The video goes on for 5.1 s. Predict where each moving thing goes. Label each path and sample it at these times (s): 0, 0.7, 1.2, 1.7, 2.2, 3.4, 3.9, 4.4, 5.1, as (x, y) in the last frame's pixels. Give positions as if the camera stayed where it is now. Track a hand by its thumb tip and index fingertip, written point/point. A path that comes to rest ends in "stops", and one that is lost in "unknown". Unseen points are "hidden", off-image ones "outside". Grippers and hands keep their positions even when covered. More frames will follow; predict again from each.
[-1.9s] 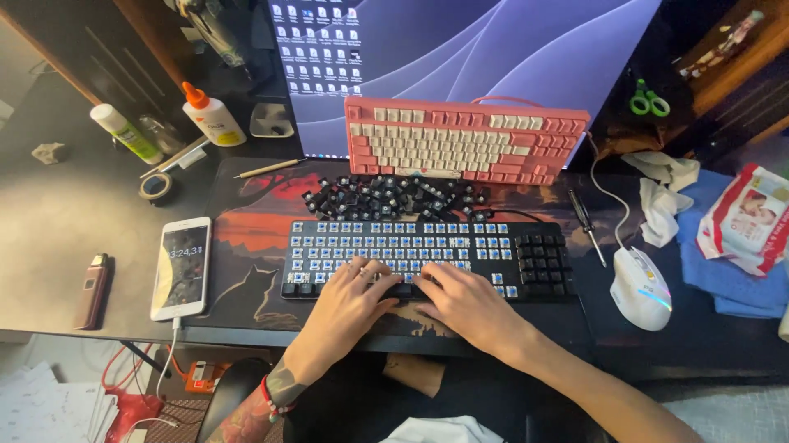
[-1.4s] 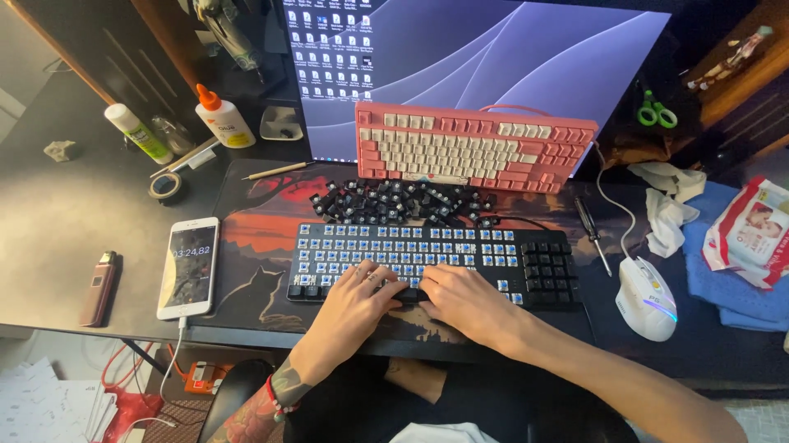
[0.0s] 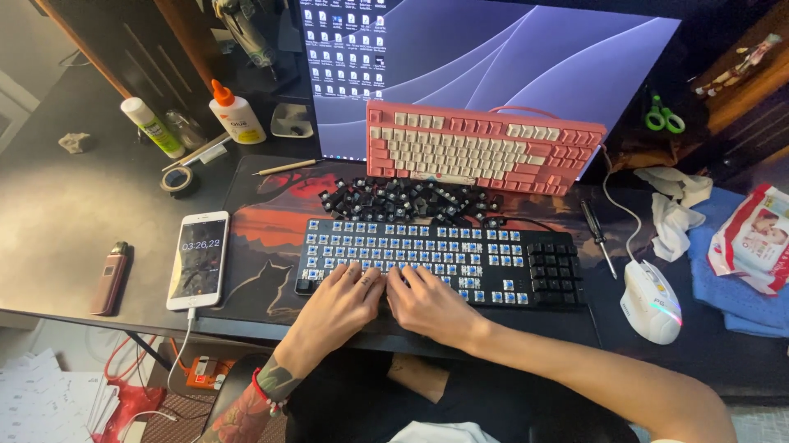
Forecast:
black spacebar keycap: (385, 294) (381, 289) (373, 288) (376, 288) (381, 201) (385, 185) stops
small black keycap: hidden hidden hidden hidden hidden (319, 289) (311, 248) hidden hidden
small black keycap: hidden hidden hidden hidden (332, 289) (332, 290) (334, 255) hidden hidden
left hand: (380, 291)/(377, 289) (381, 289)/(372, 281) (354, 292)/(347, 284) (350, 298)/(353, 273) (316, 286)/(316, 270) (311, 298)/(310, 289) (316, 258)/(316, 254) (302, 259)/(304, 238) (300, 296)/(302, 279)
right hand: (388, 297)/(399, 284) (393, 291)/(396, 279) (386, 296)/(388, 279) (386, 296)/(393, 282) (398, 221)/(393, 187) (328, 296)/(339, 291) (336, 272)/(341, 266) (352, 251)/(344, 234) (533, 234)/(530, 217)

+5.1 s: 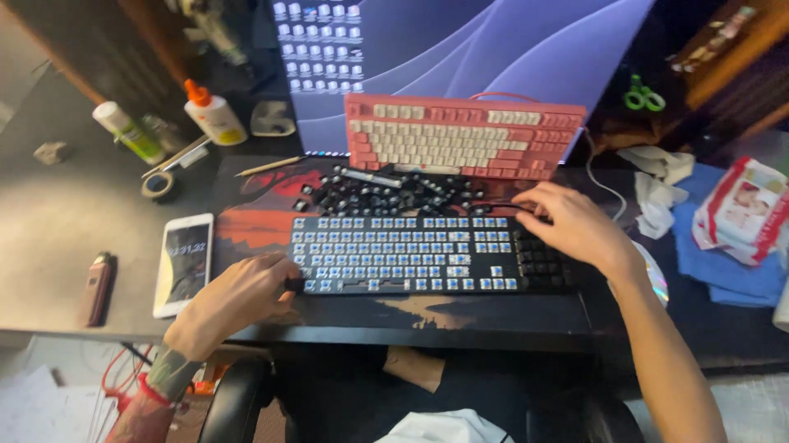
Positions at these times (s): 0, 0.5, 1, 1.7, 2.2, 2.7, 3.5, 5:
black mechanical keyboard: (429, 255) (429, 255) (429, 255) (429, 255) (428, 255) (416, 265) (392, 272) (393, 271)
small black keycap: (293, 284) (287, 222) (302, 196) hidden hidden hidden hidden hidden
left hand: (293, 294)/(294, 278) (292, 241)/(296, 222) (300, 203)/(300, 189) (333, 206)/(337, 189) (434, 319)/(442, 220) (420, 316)/(431, 220) (393, 327)/(399, 233) (395, 323)/(397, 234)
right hand: (521, 219)/(518, 202) (510, 237)/(515, 232) (504, 210)/(519, 230) (459, 173)/(477, 185) (502, 176)/(507, 187) (517, 210)/(534, 230) (493, 209)/(506, 227) (473, 247)/(491, 257)

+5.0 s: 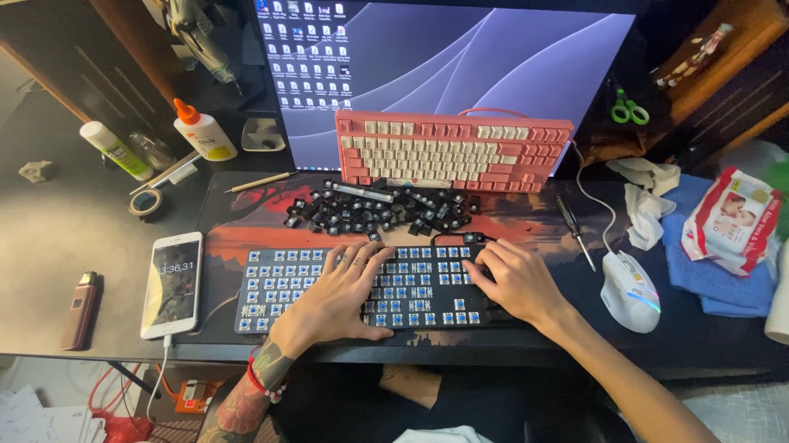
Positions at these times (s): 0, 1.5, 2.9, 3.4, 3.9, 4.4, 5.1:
left hand: (388, 342)/(389, 251) (388, 342)/(387, 254) (487, 331)/(498, 295) (507, 323)/(515, 305) stops
right hand: (465, 263)/(484, 273) (480, 282)/(484, 275) (527, 284)/(528, 271) (513, 282)/(526, 275) (511, 284)/(525, 278) (515, 286)/(524, 280) (501, 244)/(493, 229)

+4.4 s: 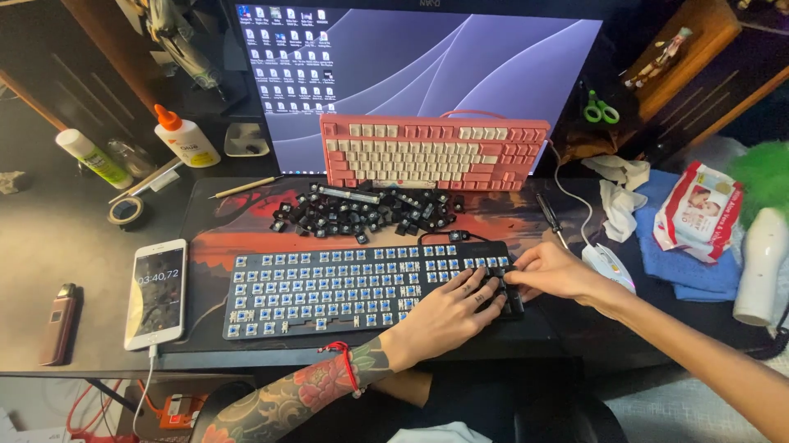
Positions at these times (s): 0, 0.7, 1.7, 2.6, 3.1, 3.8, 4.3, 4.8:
left hand: (493, 316)/(502, 300) (493, 318)/(500, 299) (493, 319)/(501, 298) (492, 318)/(496, 297) (487, 306)/(486, 287) (481, 302)/(481, 287) (480, 301)/(480, 287) (478, 286)/(481, 278)
right hand: (502, 281)/(510, 276) (487, 241)/(479, 227) (487, 280)/(499, 272) (497, 275)/(494, 257) (491, 272)/(491, 267) (477, 272)/(493, 269) (480, 273)/(489, 268) (485, 278)/(490, 267)

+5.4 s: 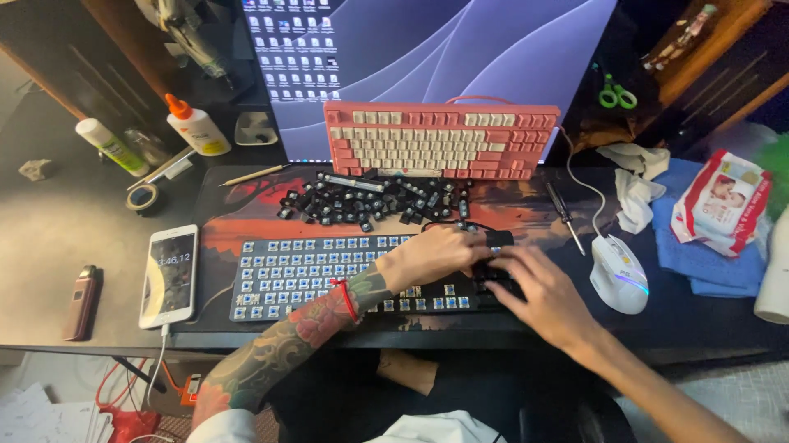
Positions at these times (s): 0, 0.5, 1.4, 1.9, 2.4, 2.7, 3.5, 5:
left hand: (470, 274)/(482, 254) (487, 268)/(467, 271) (428, 214)/(435, 194) (466, 269)/(494, 267) (476, 287)/(489, 270) (459, 236)/(468, 237) (475, 256)/(481, 259) (458, 223)/(473, 222)
right hand: (490, 285)/(491, 263) (488, 308)/(482, 277) (492, 310)/(493, 271) (498, 311)/(489, 281) (490, 317)/(482, 287) (495, 318)/(487, 282) (501, 312)/(495, 275) (501, 312)/(491, 276)

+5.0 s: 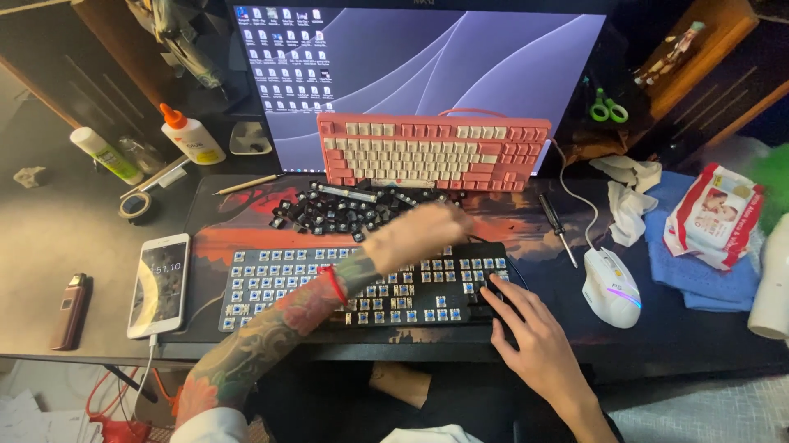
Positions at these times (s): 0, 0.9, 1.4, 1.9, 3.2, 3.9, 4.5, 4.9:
left hand: (452, 234)/(466, 233) (472, 283)/(480, 281) (494, 274)/(477, 285) (484, 279)/(490, 276) (474, 302)/(482, 290) (459, 301)/(482, 296) (483, 302)/(483, 296) (479, 308)/(491, 305)
right hand: (493, 324)/(483, 287) (496, 322)/(486, 295) (496, 326)/(485, 296) (495, 326)/(485, 296) (495, 324)/(483, 297) (495, 325)/(482, 298) (495, 323)/(488, 309) (495, 323)/(490, 313)

